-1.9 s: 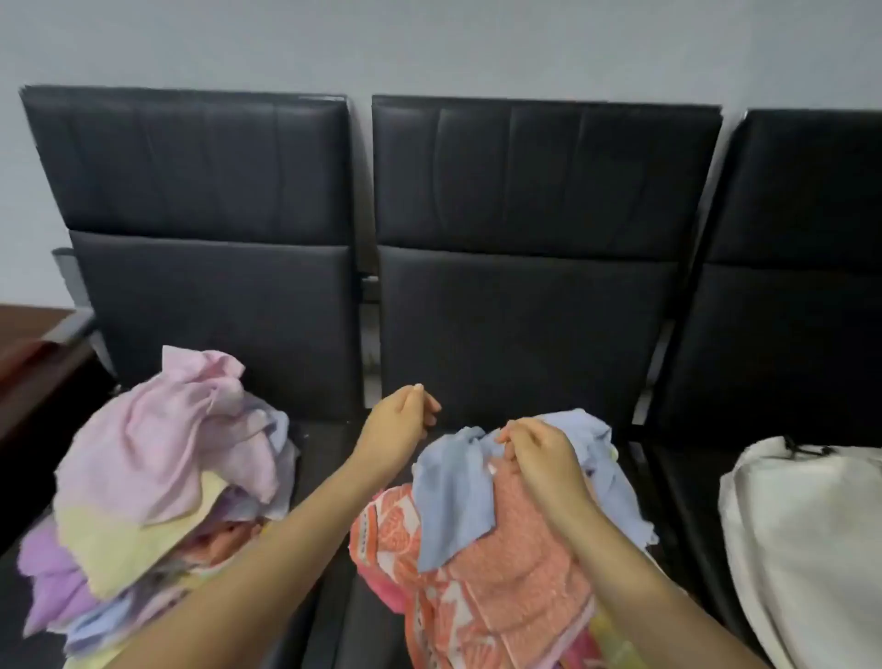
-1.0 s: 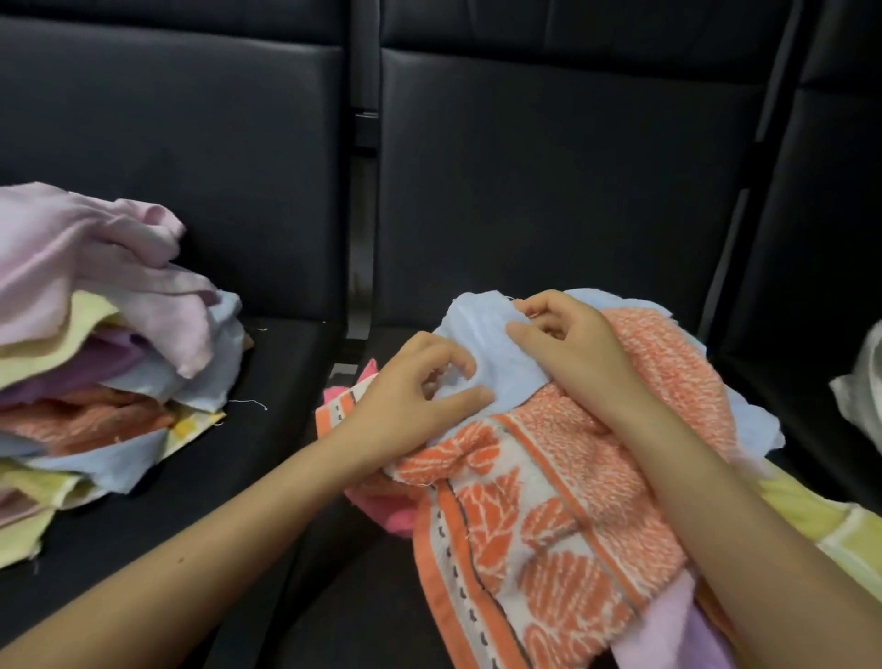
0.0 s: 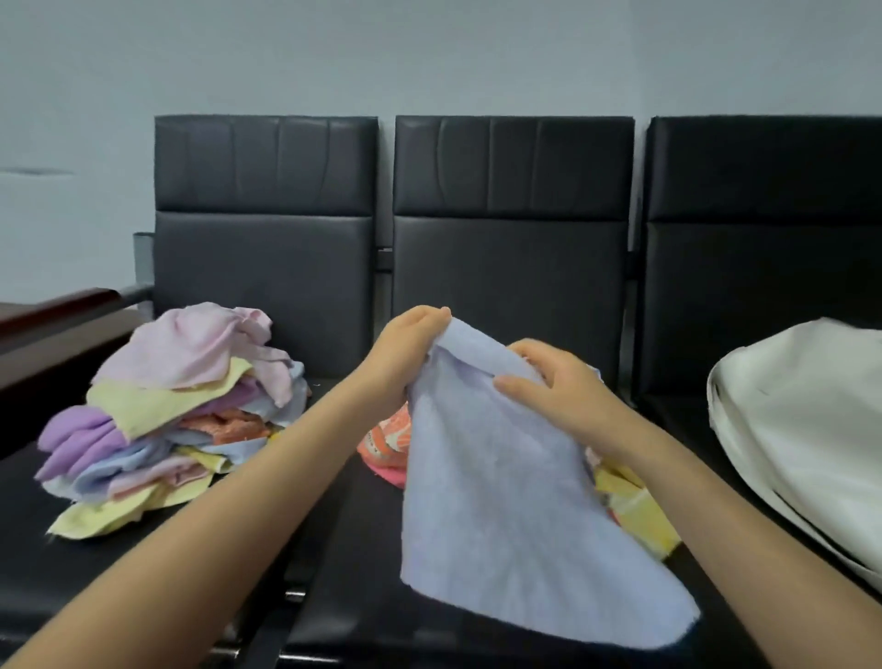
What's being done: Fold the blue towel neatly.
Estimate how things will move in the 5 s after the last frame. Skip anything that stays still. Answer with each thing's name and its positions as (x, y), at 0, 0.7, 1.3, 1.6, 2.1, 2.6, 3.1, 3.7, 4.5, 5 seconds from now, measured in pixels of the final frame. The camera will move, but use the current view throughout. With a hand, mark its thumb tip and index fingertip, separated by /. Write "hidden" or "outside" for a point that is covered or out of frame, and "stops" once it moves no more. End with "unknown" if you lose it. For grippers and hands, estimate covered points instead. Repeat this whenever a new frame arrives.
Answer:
small light blue towel: (510, 503) (502, 542) (483, 528) (486, 488) (494, 486) (497, 481) (490, 465) (494, 465) (506, 598) (504, 554)
left hand: (451, 310)/(456, 330) (435, 435)/(392, 472) (422, 436)/(424, 452) (417, 379)/(422, 391) (425, 399)/(417, 391) (460, 507)/(458, 516) (466, 554)/(458, 552) (439, 501)/(419, 523) (424, 576)/(383, 599) (429, 499)/(416, 519)
right hand: (491, 379)/(486, 362) (558, 442)/(553, 445) (521, 436)/(523, 452) (554, 374)/(560, 399) (575, 409)/(590, 398) (514, 527)/(518, 527) (500, 552)/(507, 559) (557, 512)/(567, 528) (581, 587)/(617, 615) (573, 489)/(585, 501)

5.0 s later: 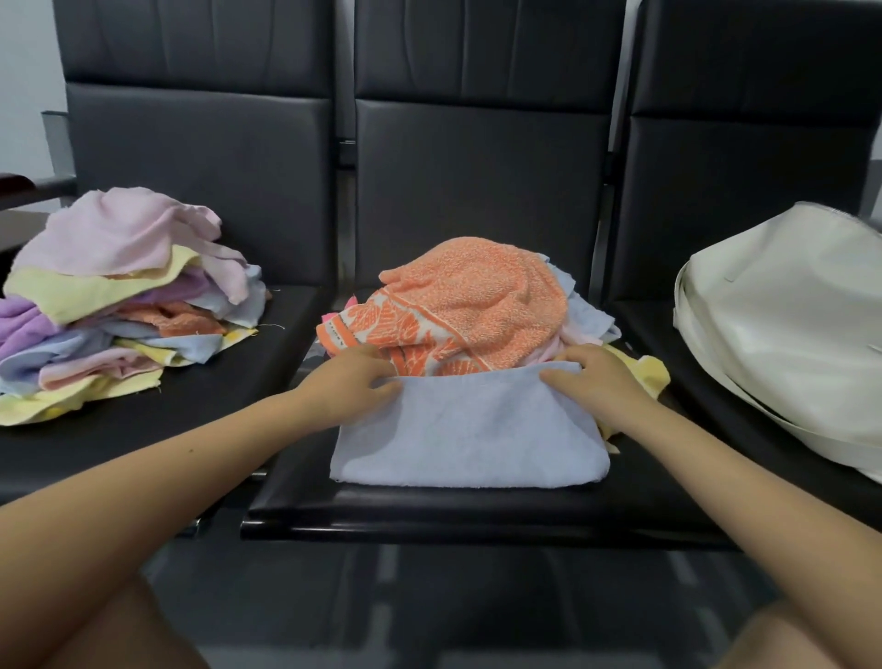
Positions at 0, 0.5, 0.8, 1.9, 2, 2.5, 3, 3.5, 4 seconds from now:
small light blue towel: (471, 430) (469, 434) (471, 427) (441, 457) (439, 457) (439, 454) (427, 450) (367, 439) (365, 443)
left hand: (396, 381)/(383, 399) (398, 395)/(389, 392) (386, 378)/(388, 382) (411, 430)/(425, 437) (408, 416)/(421, 424) (426, 415)/(443, 393) (406, 408)/(412, 399) (361, 398)/(369, 409) (341, 409)/(333, 390)
right hand: (542, 367)/(553, 381) (540, 394)/(548, 390) (563, 386)/(558, 387) (470, 395)/(465, 403) (463, 396)/(455, 404) (473, 431)/(502, 440) (452, 405)/(467, 422) (398, 407)/(401, 425) (367, 432)/(411, 428)

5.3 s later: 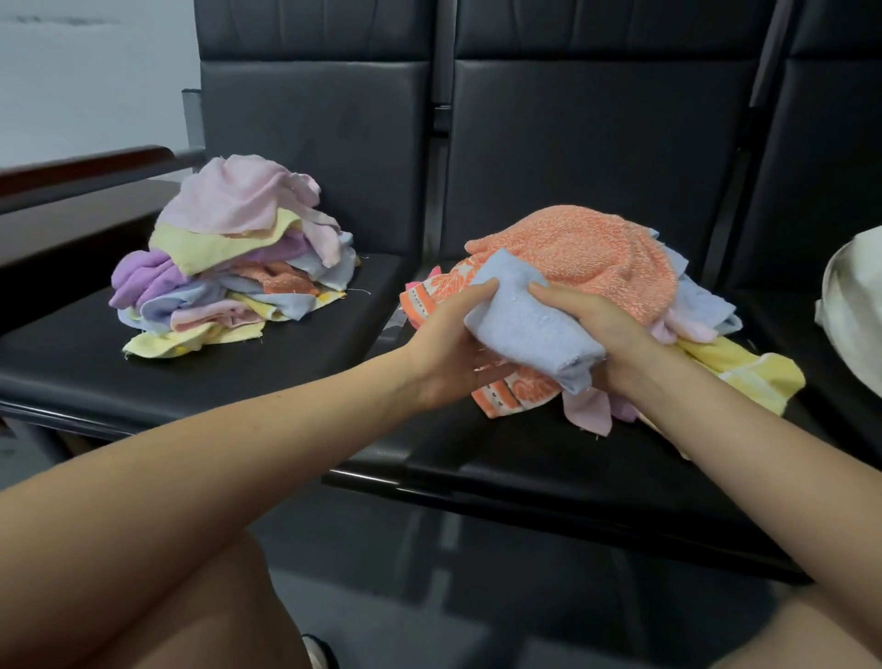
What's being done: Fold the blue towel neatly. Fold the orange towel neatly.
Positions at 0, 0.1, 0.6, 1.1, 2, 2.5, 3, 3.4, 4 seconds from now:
small light blue towel: (532, 324) (550, 318) (560, 270) (531, 213) (488, 255) (482, 262) stops
orange leaf-patterned towel: (572, 269) (572, 269) (572, 269) (572, 269) (572, 269) (548, 324) (550, 312) (548, 334) (594, 294)
left hand: (495, 284)/(511, 307) (512, 286)/(529, 301) (533, 246)/(535, 247) (500, 209)/(500, 218) (459, 251)/(451, 249) (524, 256)/(497, 286) (504, 315)/(485, 330) (506, 254)/(485, 280) (483, 207)/(488, 202)
right hand: (527, 288)/(523, 312) (547, 282)/(546, 308) (588, 273)/(565, 283) (555, 206)/(562, 217) (526, 249)/(520, 250) (566, 264)/(587, 272) (559, 339)/(581, 345) (609, 261)/(641, 260) (747, 208)/(734, 212)

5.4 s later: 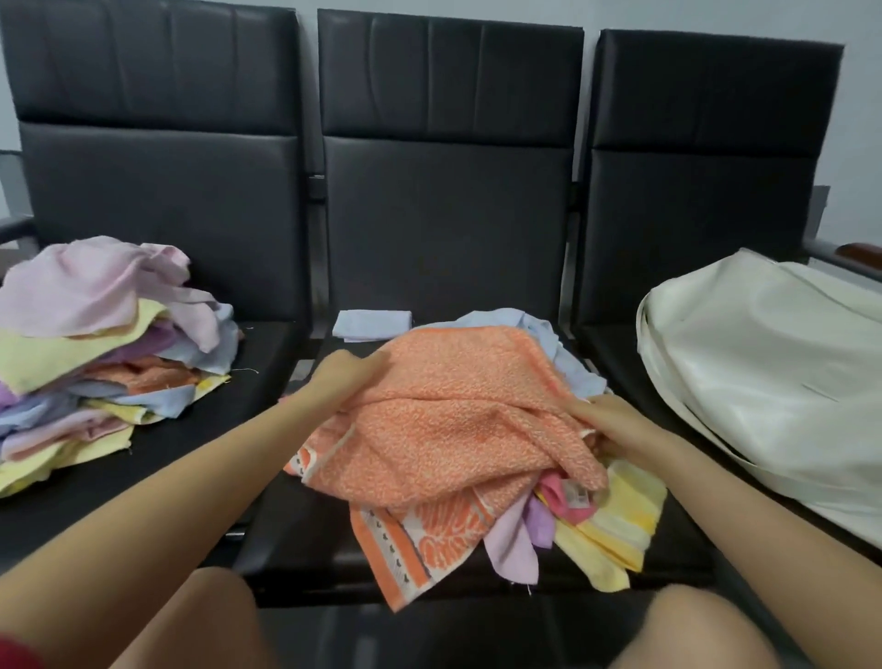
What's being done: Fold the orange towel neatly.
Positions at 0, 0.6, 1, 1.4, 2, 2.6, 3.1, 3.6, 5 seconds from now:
orange leaf-patterned towel: (455, 428) (466, 419) (459, 437) (452, 417) (464, 407) (480, 394) (479, 421) (468, 408) (479, 375)
left hand: (387, 353)/(370, 384) (382, 298)/(391, 279) (400, 327)/(381, 318) (370, 339)/(371, 352) (368, 478)/(361, 474) (331, 324)/(326, 299) (430, 359)/(438, 347) (497, 518)/(489, 480) (383, 369)/(402, 361)
right hand: (543, 403)/(563, 425) (564, 302)/(564, 291) (557, 353)/(571, 348) (548, 354)/(543, 372) (471, 484)/(489, 440) (583, 305)/(588, 307) (584, 362)/(568, 361) (575, 392)/(574, 381) (547, 383)/(534, 380)

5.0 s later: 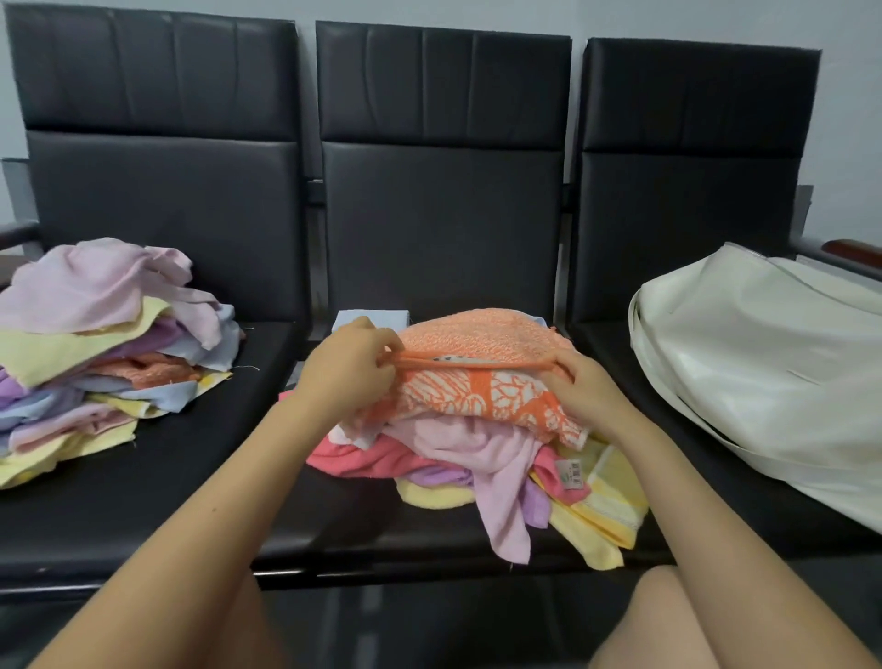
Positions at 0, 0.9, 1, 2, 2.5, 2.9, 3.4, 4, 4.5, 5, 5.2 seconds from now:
orange leaf-patterned towel: (475, 370) (469, 372) (466, 370) (486, 368) (508, 458) (510, 458) (503, 444) (499, 450) (497, 449) (494, 436) (485, 426)
left hand: (382, 358)/(400, 352) (387, 321)/(382, 352) (383, 322)/(380, 350) (355, 284)/(366, 304) (403, 418)/(401, 434) (416, 353)/(421, 374) (430, 292)/(431, 293) (457, 327)/(448, 329) (469, 322)/(452, 332) (437, 277)/(427, 283) (410, 272)/(401, 280)
right hand: (541, 371)/(529, 370) (552, 359)/(555, 364) (543, 359)/(548, 360) (593, 328)/(582, 331) (603, 447)/(613, 467) (594, 397)/(598, 416) (594, 349)/(588, 355) (539, 360)/(537, 376) (532, 353)/(540, 361) (555, 345)/(560, 343) (568, 329)/(570, 328)

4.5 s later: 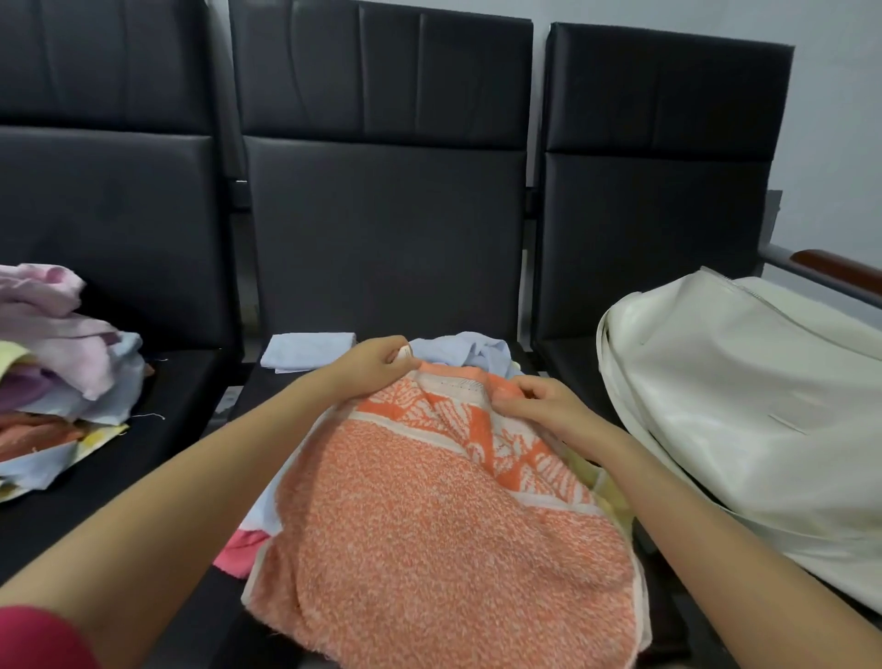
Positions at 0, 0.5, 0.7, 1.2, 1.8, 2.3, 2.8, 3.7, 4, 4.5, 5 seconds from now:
orange leaf-patterned towel: (448, 517) (442, 505) (433, 491) (431, 507) (435, 504) (428, 487) (425, 299) (375, 480) (384, 499) (386, 513) (363, 523)
left hand: (417, 359)/(397, 369) (374, 310)/(361, 318) (341, 303)/(332, 312) (336, 369)/(317, 385) (341, 342)/(344, 362) (353, 324)/(353, 342) (244, 29)/(243, 50) (248, 302)/(255, 309) (279, 351)/(283, 356) (318, 371)/(319, 365) (443, 594)/(441, 570)
right hand: (487, 401)/(497, 409) (513, 392)/(519, 387) (529, 372)/(531, 369) (519, 384)/(530, 404) (526, 384)/(526, 408) (527, 386)/(533, 402) (617, 33)/(601, 54) (505, 331)/(507, 333) (484, 369)/(480, 372) (474, 373)/(495, 365) (500, 579)/(556, 614)

